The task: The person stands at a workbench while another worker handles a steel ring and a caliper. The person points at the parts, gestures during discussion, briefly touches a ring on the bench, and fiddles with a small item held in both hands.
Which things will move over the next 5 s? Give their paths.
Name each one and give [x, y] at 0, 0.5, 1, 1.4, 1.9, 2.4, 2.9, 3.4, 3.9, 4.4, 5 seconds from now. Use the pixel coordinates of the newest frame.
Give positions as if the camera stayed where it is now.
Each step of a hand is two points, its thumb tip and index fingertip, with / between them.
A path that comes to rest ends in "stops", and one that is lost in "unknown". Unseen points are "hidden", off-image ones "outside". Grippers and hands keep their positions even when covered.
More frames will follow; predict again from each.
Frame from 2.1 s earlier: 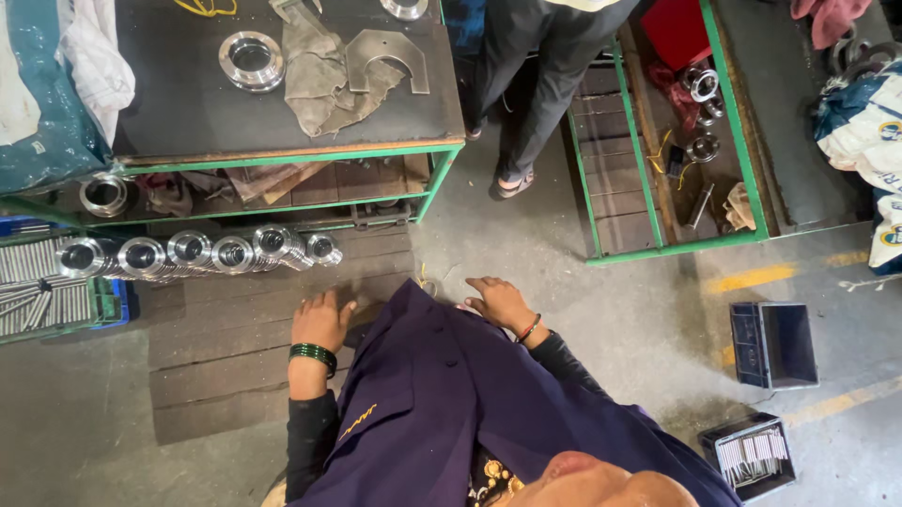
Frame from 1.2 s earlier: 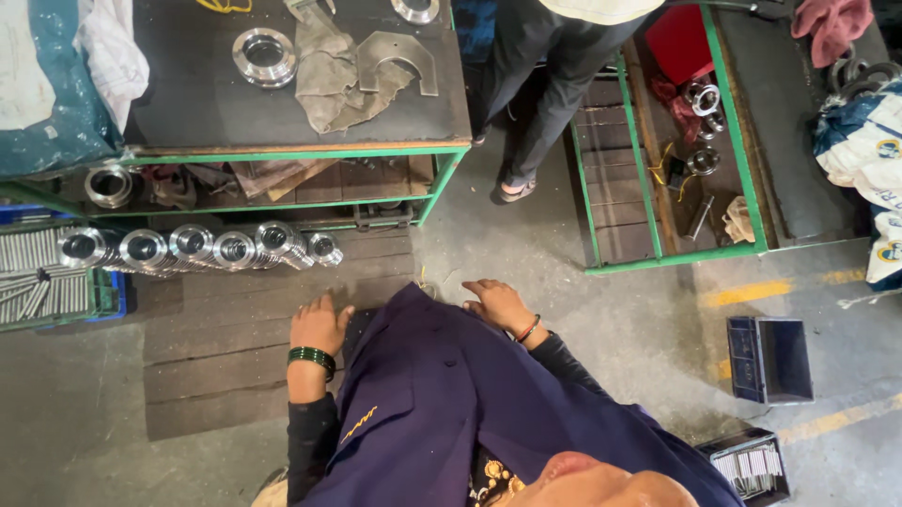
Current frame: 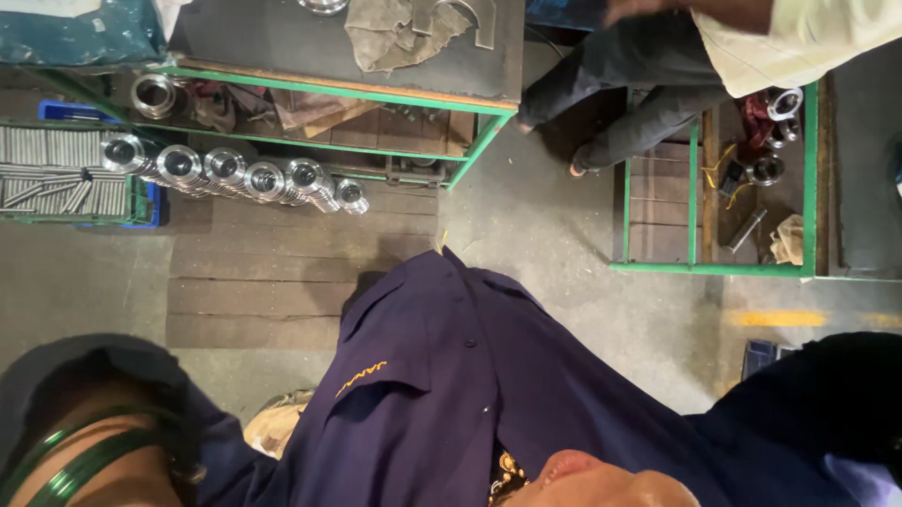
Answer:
right hand: outside outside [743, 316]/[791, 282] outside outside outside [491, 163]/[511, 159] [500, 168]/[527, 156] [479, 143]/[497, 125] [469, 135]/[482, 112] [469, 132]/[481, 108]

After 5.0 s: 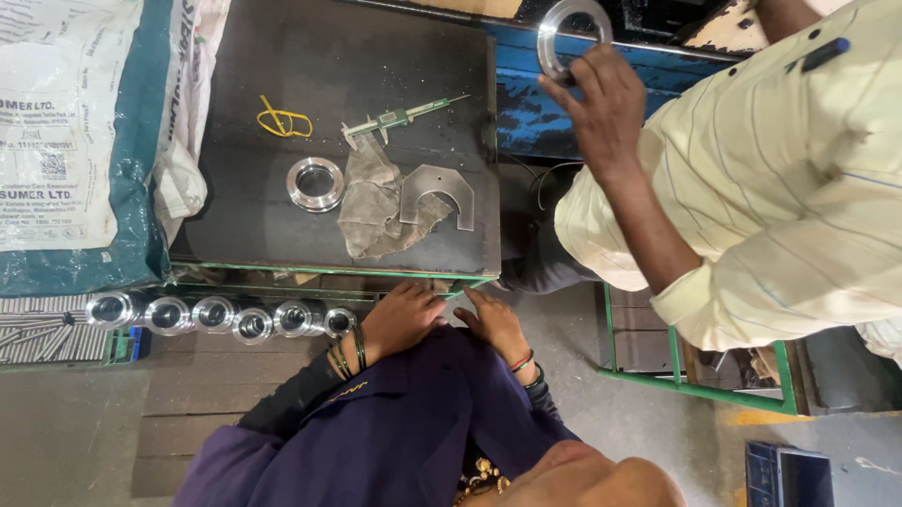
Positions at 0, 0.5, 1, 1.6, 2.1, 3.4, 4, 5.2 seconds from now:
left hand: [442, 323]/[439, 305] [447, 331]/[445, 312] [445, 330]/[447, 313] [431, 328]/[431, 312] [406, 343]/[409, 324] [297, 362]/[295, 343] [308, 366]/[304, 347] [337, 346]/[333, 325]
right hand: [455, 311]/[465, 283] [460, 316]/[469, 291] [480, 306]/[479, 296] [675, 481]/[692, 471] outside outside/[237, 504] [320, 391]/[322, 384] [449, 264]/[468, 239]

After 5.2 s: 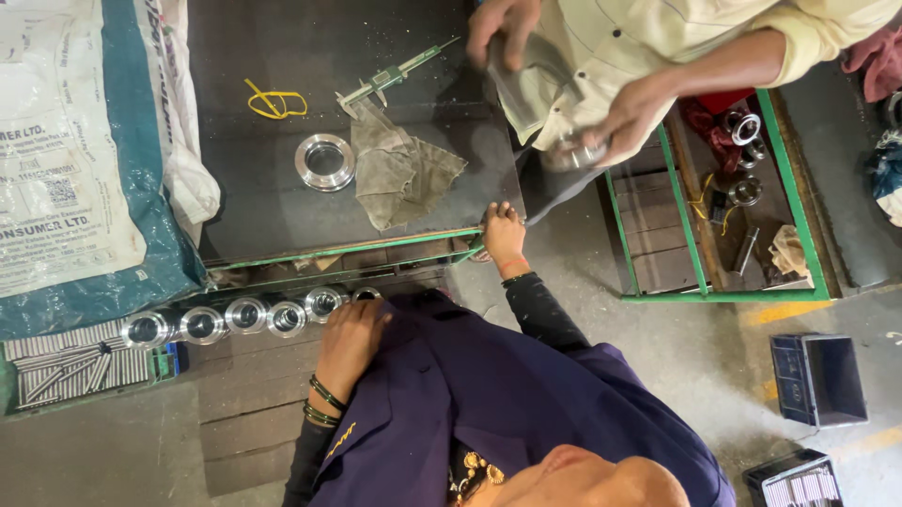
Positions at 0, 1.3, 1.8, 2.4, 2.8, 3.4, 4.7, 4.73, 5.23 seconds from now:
left hand: [387, 318]/[378, 299] [382, 317]/[373, 299] [364, 298]/[342, 256] [350, 301]/[317, 258] [346, 300]/[316, 260] [344, 304]/[316, 269] [331, 314]/[305, 277] [330, 314]/[305, 277] [348, 282]/[326, 248]
right hand: [476, 218]/[490, 189] [474, 214]/[490, 183] [500, 220]/[542, 190] [567, 209]/[654, 183] [564, 207]/[650, 178] [541, 212]/[605, 173] [500, 214]/[539, 168] [499, 212]/[538, 166] outside

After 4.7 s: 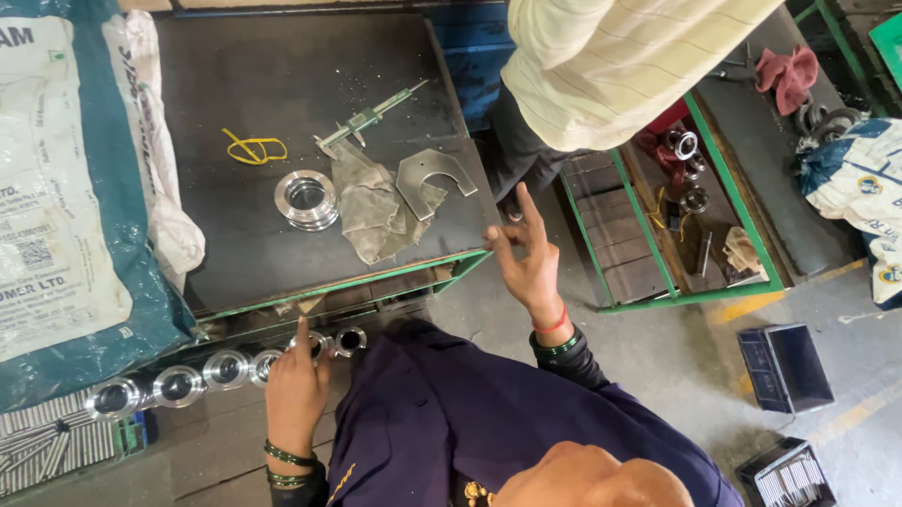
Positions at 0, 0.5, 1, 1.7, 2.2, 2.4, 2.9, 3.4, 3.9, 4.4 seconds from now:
left hand: [329, 352]/[301, 316] [344, 318]/[319, 286] [341, 312]/[312, 284] [337, 304]/[305, 282] [360, 273]/[331, 251] [365, 269]/[339, 246] [368, 261]/[344, 236] [385, 255]/[367, 227] [377, 292]/[360, 263] [393, 306]/[379, 273]
right hand: [492, 232]/[525, 186] [442, 8]/outside outside unknown

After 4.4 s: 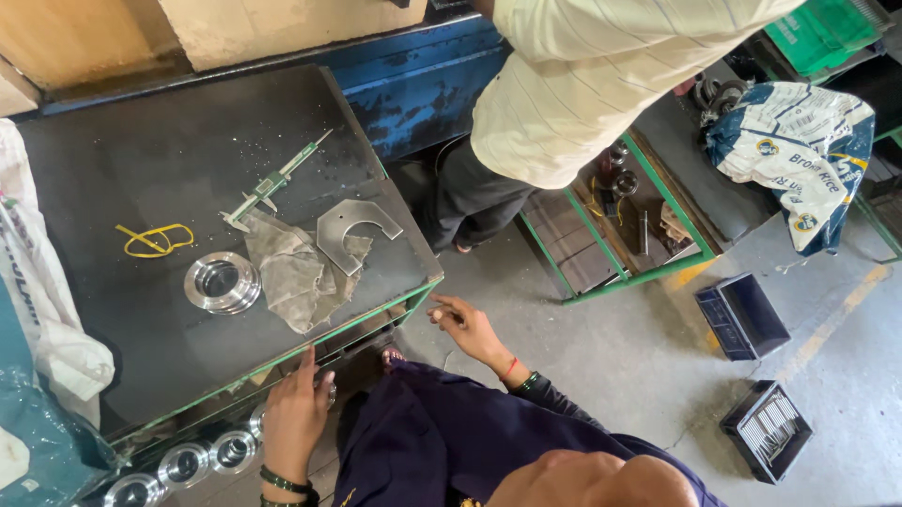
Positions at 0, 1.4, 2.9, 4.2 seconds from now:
left hand: [331, 377]/[310, 346] [356, 377]/[333, 348] [400, 321]/[392, 292] [393, 281]/[367, 233]
right hand: [439, 314]/[433, 296] [434, 317]/[427, 300] [476, 306]/[477, 290] [477, 309]/[479, 292]

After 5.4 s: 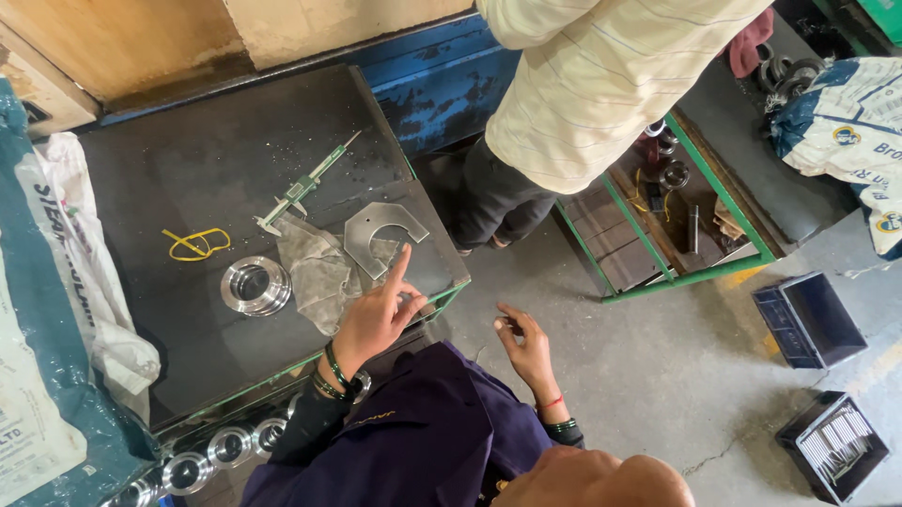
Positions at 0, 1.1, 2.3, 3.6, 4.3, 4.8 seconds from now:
left hand: [424, 302]/[402, 245] [423, 300]/[415, 256] [420, 298]/[414, 256] [419, 304]/[413, 263] [420, 310]/[414, 270] [417, 315]/[411, 273]

